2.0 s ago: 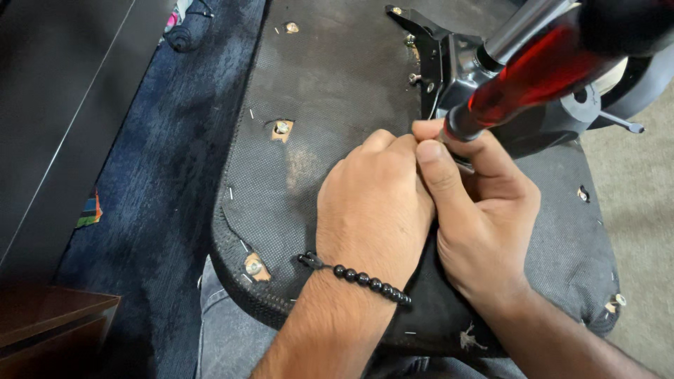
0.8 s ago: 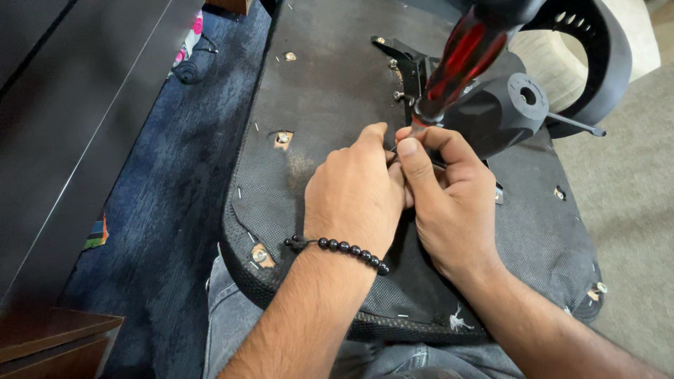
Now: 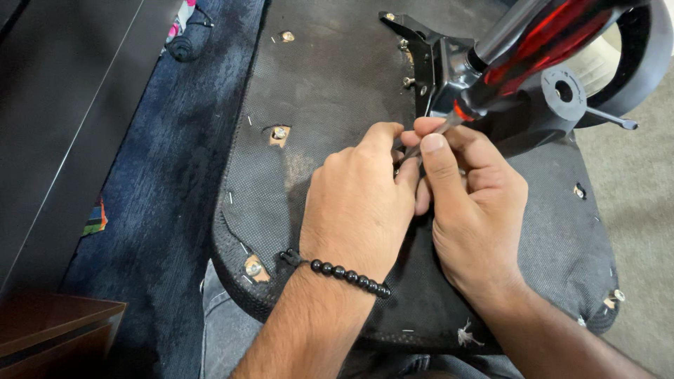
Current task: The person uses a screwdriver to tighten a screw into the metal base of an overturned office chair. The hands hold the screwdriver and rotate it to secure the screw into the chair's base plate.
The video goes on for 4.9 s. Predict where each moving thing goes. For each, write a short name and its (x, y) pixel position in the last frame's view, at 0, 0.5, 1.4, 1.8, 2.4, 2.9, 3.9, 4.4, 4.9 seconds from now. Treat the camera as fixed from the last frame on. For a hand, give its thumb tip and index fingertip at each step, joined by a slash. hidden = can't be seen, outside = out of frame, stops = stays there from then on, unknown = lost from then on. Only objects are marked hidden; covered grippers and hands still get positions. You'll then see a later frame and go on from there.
red and black screwdriver: (503, 76) (502, 78) (526, 77) (520, 80) (519, 78) (506, 82) (472, 75) (519, 92) (507, 87)
left hand: (418, 154)/(399, 134) (422, 155)/(402, 140) (427, 160)/(401, 149) (424, 154)/(399, 147) (424, 153)/(399, 144) (419, 152)/(400, 143) (421, 146)/(400, 142) (423, 153)/(407, 140) (430, 151)/(404, 132)
right hand: (434, 142)/(418, 128) (440, 144)/(428, 120) (439, 145)/(428, 127) (438, 142)/(427, 124) (442, 140)/(428, 122) (425, 143)/(427, 141) (423, 143)/(414, 138) (431, 143)/(428, 132) (434, 146)/(438, 133)

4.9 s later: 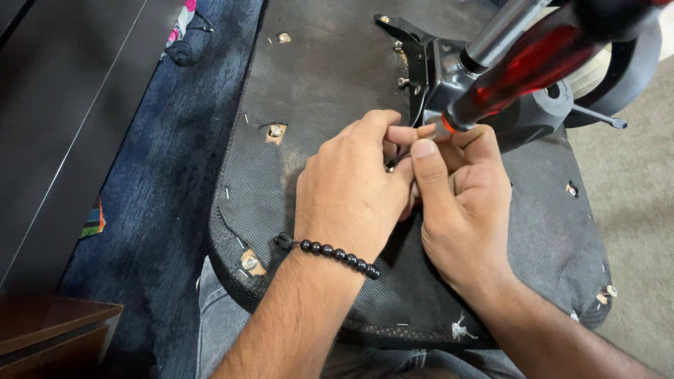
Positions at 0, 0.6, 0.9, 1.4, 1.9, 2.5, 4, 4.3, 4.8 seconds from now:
red and black screwdriver: (493, 86) (503, 99) (492, 82) (488, 84) (488, 91) (487, 93) (500, 74) (514, 80) (515, 105)
left hand: (422, 149)/(397, 132) (418, 152)/(407, 136) (420, 150)/(400, 118) (418, 150)/(395, 128) (412, 151)/(401, 143) (415, 147)/(398, 143) (421, 152)/(401, 147) (423, 151)/(401, 146) (414, 156)/(397, 139)
right hand: (425, 144)/(429, 132) (418, 145)/(432, 141) (426, 143)/(414, 127) (424, 140)/(419, 131) (415, 145)/(428, 135) (412, 145)/(416, 136) (450, 134)/(425, 116) (435, 142)/(427, 113) (421, 141)/(427, 135)

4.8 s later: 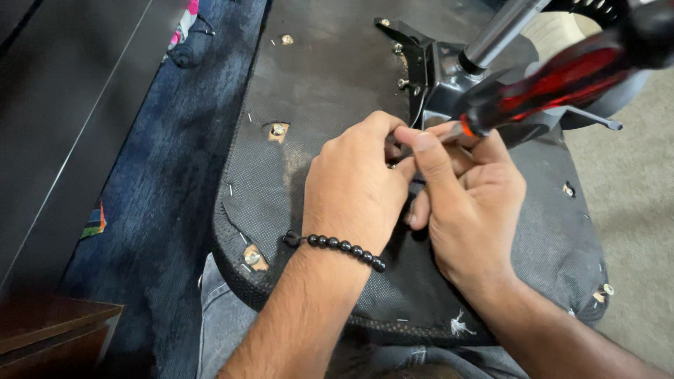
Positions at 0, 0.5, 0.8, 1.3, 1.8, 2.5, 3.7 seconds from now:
red and black screwdriver: (516, 103) (520, 87) (515, 78) (539, 85) (545, 98) (536, 278) hidden
left hand: (417, 154)/(400, 137) (403, 148)/(400, 119) (409, 151)/(402, 138) (417, 156)/(403, 143) (429, 150)/(431, 136) (426, 189)/(430, 181) (488, 149)/(425, 85)
right hand: (425, 138)/(430, 133) (440, 133)/(433, 119) (441, 135)/(433, 104) (626, 63)/(621, 32) (636, 72)/(613, 27) (550, 326)/(610, 248) (562, 166)/(529, 191)

